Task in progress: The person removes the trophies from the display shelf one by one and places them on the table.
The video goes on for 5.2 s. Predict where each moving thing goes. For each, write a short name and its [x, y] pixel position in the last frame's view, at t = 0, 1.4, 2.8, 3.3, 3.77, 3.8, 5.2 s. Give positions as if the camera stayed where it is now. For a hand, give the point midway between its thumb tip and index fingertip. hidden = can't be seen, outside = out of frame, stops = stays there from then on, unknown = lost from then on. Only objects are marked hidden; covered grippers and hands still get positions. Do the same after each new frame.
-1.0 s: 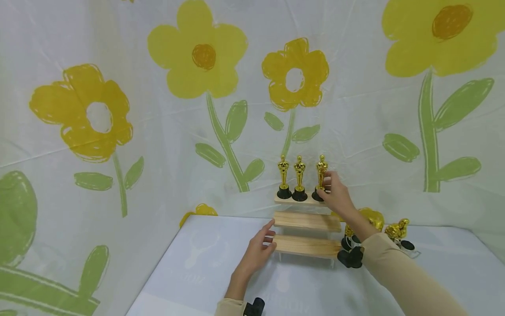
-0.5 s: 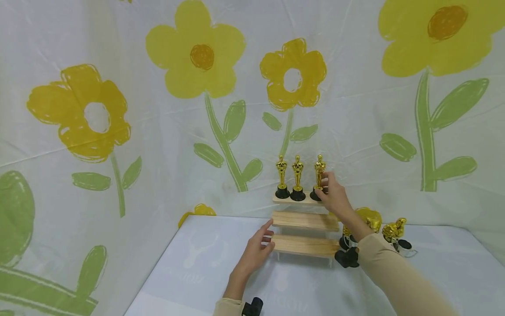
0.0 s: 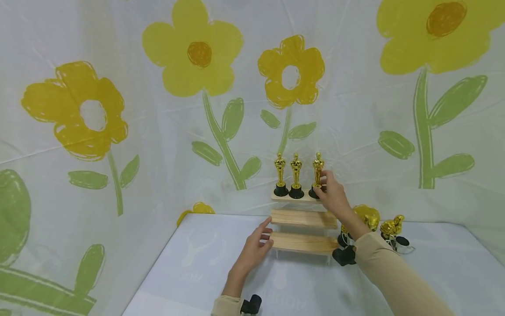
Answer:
gold statuette trophy with black base: [317, 176] [325, 192] [356, 258] [357, 259] [357, 260] [357, 260] [354, 263]
right hand: [317, 181] [324, 198] [354, 264] [354, 267] [354, 267] [354, 267] [358, 243]

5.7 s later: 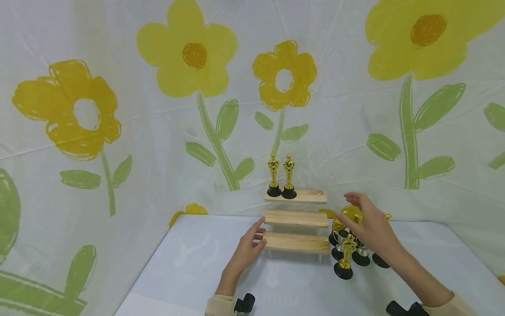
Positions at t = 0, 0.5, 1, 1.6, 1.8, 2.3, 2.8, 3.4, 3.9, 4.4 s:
gold statuette trophy with black base: [289, 177] [289, 177] [289, 177] [288, 176] [289, 177] [289, 177] [290, 178] [295, 179] [317, 180] [348, 195]
right hand: [340, 206] [311, 185] [293, 180] [287, 181] [287, 182] [287, 182] [288, 183] [293, 185] [315, 186] [346, 203]

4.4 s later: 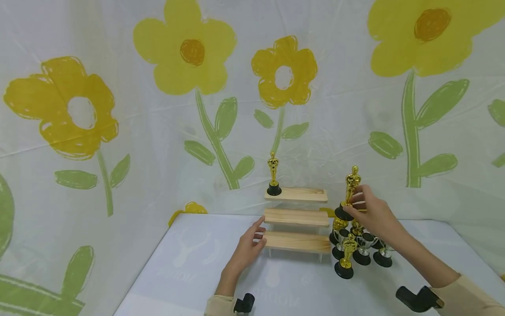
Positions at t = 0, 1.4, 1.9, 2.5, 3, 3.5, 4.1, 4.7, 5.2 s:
gold statuette trophy with black base: [350, 194] [372, 260] [371, 261] [372, 261] [371, 256] stops
right hand: [347, 202] [370, 268] [368, 271] [367, 270] [375, 258] [379, 223] [327, 184] [293, 176] [277, 171]

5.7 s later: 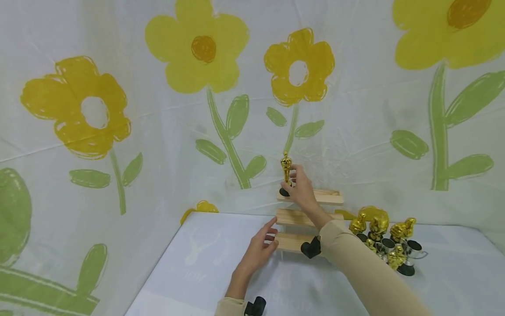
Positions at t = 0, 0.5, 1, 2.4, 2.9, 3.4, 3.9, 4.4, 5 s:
gold statuette trophy with black base: [286, 175] [286, 175] [286, 175] [309, 182] [343, 190] [395, 208] [428, 241] [416, 271] [417, 278]
right hand: [284, 176] [282, 182] [282, 184] [305, 190] [338, 199] [388, 220] [417, 251] [408, 279] [404, 288]

